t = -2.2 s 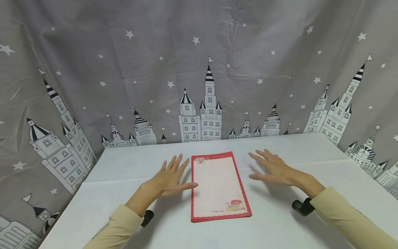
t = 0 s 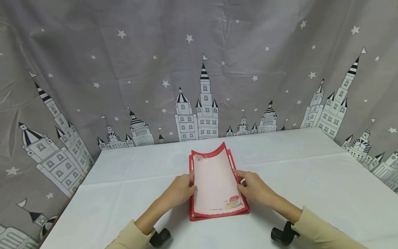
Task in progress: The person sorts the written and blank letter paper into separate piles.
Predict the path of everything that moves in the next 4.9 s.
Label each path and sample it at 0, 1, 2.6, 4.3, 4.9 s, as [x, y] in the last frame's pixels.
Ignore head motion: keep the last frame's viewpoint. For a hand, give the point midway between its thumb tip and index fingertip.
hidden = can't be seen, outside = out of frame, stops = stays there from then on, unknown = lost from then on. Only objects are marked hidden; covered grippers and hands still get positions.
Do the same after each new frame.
blank red-bordered letter paper: [216, 182] [224, 177] [279, 173] stops
left hand: [189, 180] [196, 175] [254, 185] [253, 189] [217, 165]
right hand: [227, 178] [238, 172] [292, 164] [295, 172] [253, 177]

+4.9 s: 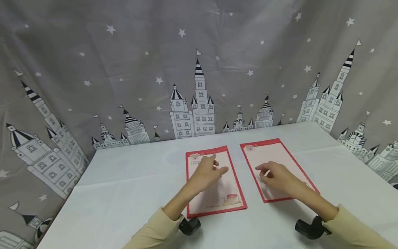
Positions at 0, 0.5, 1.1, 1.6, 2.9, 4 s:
red-bordered letter paper with two written lines: [215, 182] [215, 182] [213, 180] [213, 180] [192, 182] [147, 189]
left hand: [214, 162] [182, 179] [184, 187] [185, 185] [164, 178] [115, 183]
right hand: [250, 174] [229, 180] [227, 180] [227, 178] [207, 177] [163, 193]

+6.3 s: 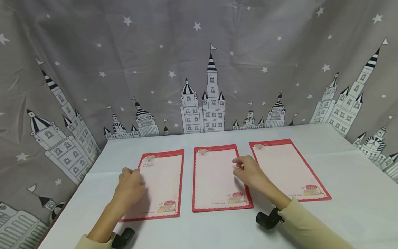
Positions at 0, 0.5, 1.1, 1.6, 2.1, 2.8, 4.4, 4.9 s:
blank red-bordered letter paper: [220, 176] [220, 176] [219, 175] [217, 175] [227, 174] [265, 163] [286, 169] [286, 167]
left hand: [137, 181] [184, 180] [191, 184] [191, 177] [199, 182] [237, 177] [260, 184] [260, 182]
right hand: [226, 167] [233, 172] [232, 171] [227, 170] [237, 167] [278, 149] [298, 165] [299, 167]

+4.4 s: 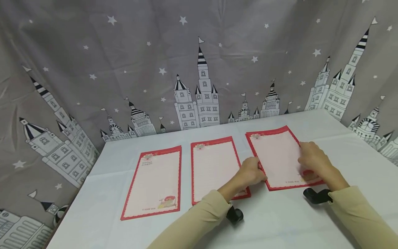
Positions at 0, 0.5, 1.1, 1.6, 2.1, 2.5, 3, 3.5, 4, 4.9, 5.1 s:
blank red-bordered letter paper: [280, 158] [280, 154] [278, 154] [276, 155] [272, 149] stops
left hand: [256, 175] [256, 173] [255, 173] [254, 173] [242, 167] [203, 162] [188, 174] [188, 175] [190, 175] [191, 169] [193, 169]
right hand: [293, 153] [294, 156] [294, 160] [294, 161] unknown

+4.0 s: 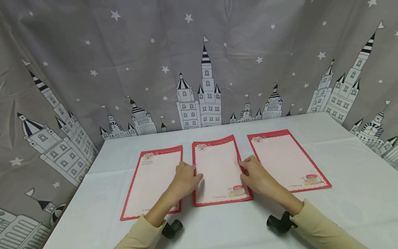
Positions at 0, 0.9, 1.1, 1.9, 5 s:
blank red-bordered letter paper: [220, 170] [220, 169] [222, 168] [249, 162] [289, 162]
left hand: [192, 177] [194, 171] [195, 171] [222, 169] [257, 176]
right hand: [233, 169] [232, 165] [234, 164] [262, 153] unknown

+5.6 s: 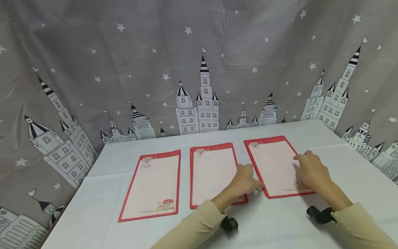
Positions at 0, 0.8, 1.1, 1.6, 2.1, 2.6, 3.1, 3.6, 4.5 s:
red-bordered letter paper with short writing: [215, 174] [215, 174] [215, 174] [212, 170] [211, 171] [211, 170] [210, 171] [210, 171] [177, 176]
left hand: [252, 179] [195, 165] [188, 172] [188, 175] [185, 174] [188, 176] [186, 173] [188, 169] [144, 173]
right hand: [287, 166] [233, 177] [229, 177] [229, 172] [228, 171] [229, 172] [227, 172] [226, 167] [191, 176]

